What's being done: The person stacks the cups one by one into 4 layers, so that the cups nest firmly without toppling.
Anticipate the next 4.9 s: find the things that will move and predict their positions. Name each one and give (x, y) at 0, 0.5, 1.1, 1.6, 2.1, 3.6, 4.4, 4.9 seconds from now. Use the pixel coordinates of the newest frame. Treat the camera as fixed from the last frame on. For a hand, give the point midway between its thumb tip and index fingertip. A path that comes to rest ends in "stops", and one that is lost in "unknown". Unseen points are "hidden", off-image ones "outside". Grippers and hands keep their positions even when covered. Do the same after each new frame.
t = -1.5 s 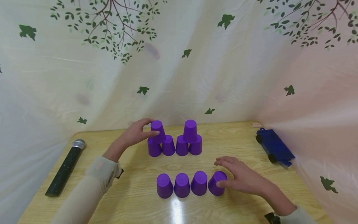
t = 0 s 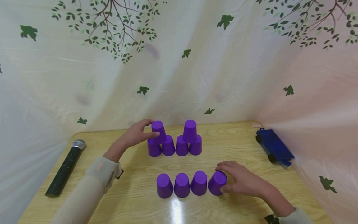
purple plastic cup: (217, 183) (217, 182) (217, 182) (217, 182) (219, 180) (185, 131) (175, 126) (172, 128)
left hand: (158, 128) (158, 129) (155, 129) (142, 146) (149, 173) (162, 185) stops
right hand: (218, 180) (218, 179) (217, 181) (217, 178) (220, 175) (187, 130) (176, 123) (174, 123)

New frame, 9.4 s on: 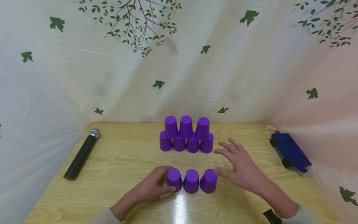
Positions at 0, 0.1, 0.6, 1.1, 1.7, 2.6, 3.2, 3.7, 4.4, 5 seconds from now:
purple plastic cup: (175, 180) (174, 180) (174, 180) (174, 178) (173, 169) (168, 149) (167, 134) (170, 119) (174, 111) (175, 109)
left hand: (177, 179) (177, 180) (177, 180) (175, 175) (174, 165) (171, 146) (169, 131) (173, 116) (177, 108) (178, 107)
right hand: (214, 160) (214, 167) (211, 178) stops

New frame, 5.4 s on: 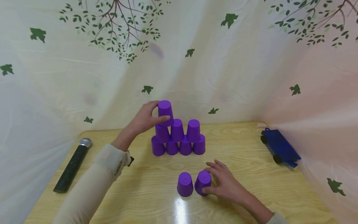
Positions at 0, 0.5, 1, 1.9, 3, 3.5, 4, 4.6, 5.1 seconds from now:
purple plastic cup: (202, 183) (202, 183) (202, 183) (202, 183) (203, 183) (206, 179) (207, 173) (207, 162) (205, 153)
left hand: (169, 111) (169, 111) (170, 111) (170, 111) (159, 112) (144, 136) (154, 166) (180, 177) (186, 182)

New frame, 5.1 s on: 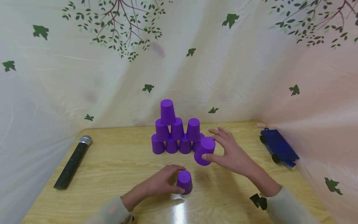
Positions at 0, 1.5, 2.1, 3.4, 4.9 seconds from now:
purple plastic cup: (205, 151) (193, 119) (188, 114) (184, 112) (185, 113)
right hand: (204, 147) (194, 114) (189, 109) (186, 107) (186, 107)

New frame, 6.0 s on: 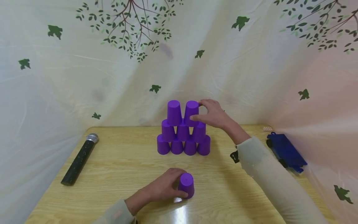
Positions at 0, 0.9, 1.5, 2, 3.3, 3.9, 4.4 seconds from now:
purple plastic cup: (186, 185) (182, 178) (171, 152) (164, 109) (182, 87) (185, 91) (185, 93)
left hand: (189, 186) (186, 178) (176, 149) (170, 109) (185, 87) (187, 91) (187, 93)
right hand: (195, 111) (216, 131) (225, 153) (232, 160) (235, 172) stops

